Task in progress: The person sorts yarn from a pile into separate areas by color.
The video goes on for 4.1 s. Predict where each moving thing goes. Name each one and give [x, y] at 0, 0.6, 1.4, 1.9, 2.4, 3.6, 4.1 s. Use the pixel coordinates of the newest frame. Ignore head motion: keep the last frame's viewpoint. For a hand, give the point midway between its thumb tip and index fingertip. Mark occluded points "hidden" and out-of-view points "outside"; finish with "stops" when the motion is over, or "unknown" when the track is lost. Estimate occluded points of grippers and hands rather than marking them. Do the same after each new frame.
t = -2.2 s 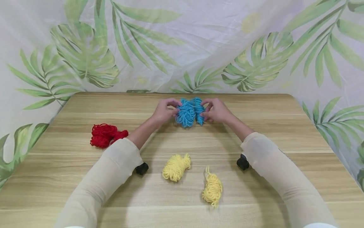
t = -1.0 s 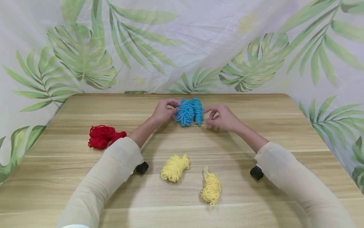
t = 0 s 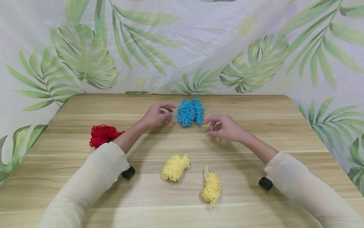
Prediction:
small yellow yarn bundle: [212, 188] [212, 188] [212, 188] [212, 188] [210, 188] [214, 173] [216, 161]
left hand: [167, 111] [168, 119] [170, 127] [172, 133] [174, 136] [180, 144] [177, 156]
right hand: [199, 129] [198, 142] [202, 159] [202, 172] [204, 180] [211, 165] [214, 155]

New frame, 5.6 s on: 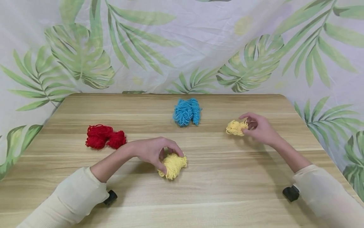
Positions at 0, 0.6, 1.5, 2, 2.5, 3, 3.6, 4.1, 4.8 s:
small yellow yarn bundle: [237, 128] [248, 125] [265, 123] [270, 125] stops
large pale yellow yarn bundle: [172, 166] [173, 164] [177, 159] [180, 155] [183, 152] [192, 146] [204, 140] [211, 140] [219, 139]
left hand: [169, 165] [169, 162] [173, 155] [176, 151] [179, 148] [187, 142] [198, 137] [206, 137] [214, 136]
right hand: [233, 126] [245, 125] [262, 123] [268, 122] [263, 121] stops

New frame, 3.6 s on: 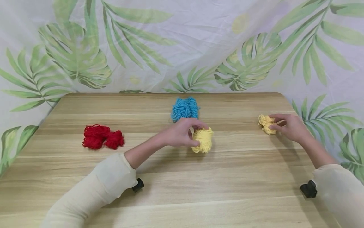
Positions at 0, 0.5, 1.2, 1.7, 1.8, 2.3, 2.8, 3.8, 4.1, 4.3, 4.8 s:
large pale yellow yarn bundle: [202, 139] [209, 139] [217, 138] [219, 138] [221, 138] [229, 136] [235, 135] [246, 132] [248, 130] [250, 129] [253, 129]
left hand: [196, 136] [204, 136] [212, 135] [215, 134] [216, 135] [224, 132] [230, 132] [240, 128] [242, 127] [243, 126] [246, 126]

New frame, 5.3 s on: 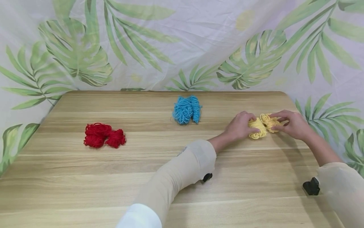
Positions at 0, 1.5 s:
left hand: [250, 125] [201, 122]
right hand: [263, 123] [255, 126]

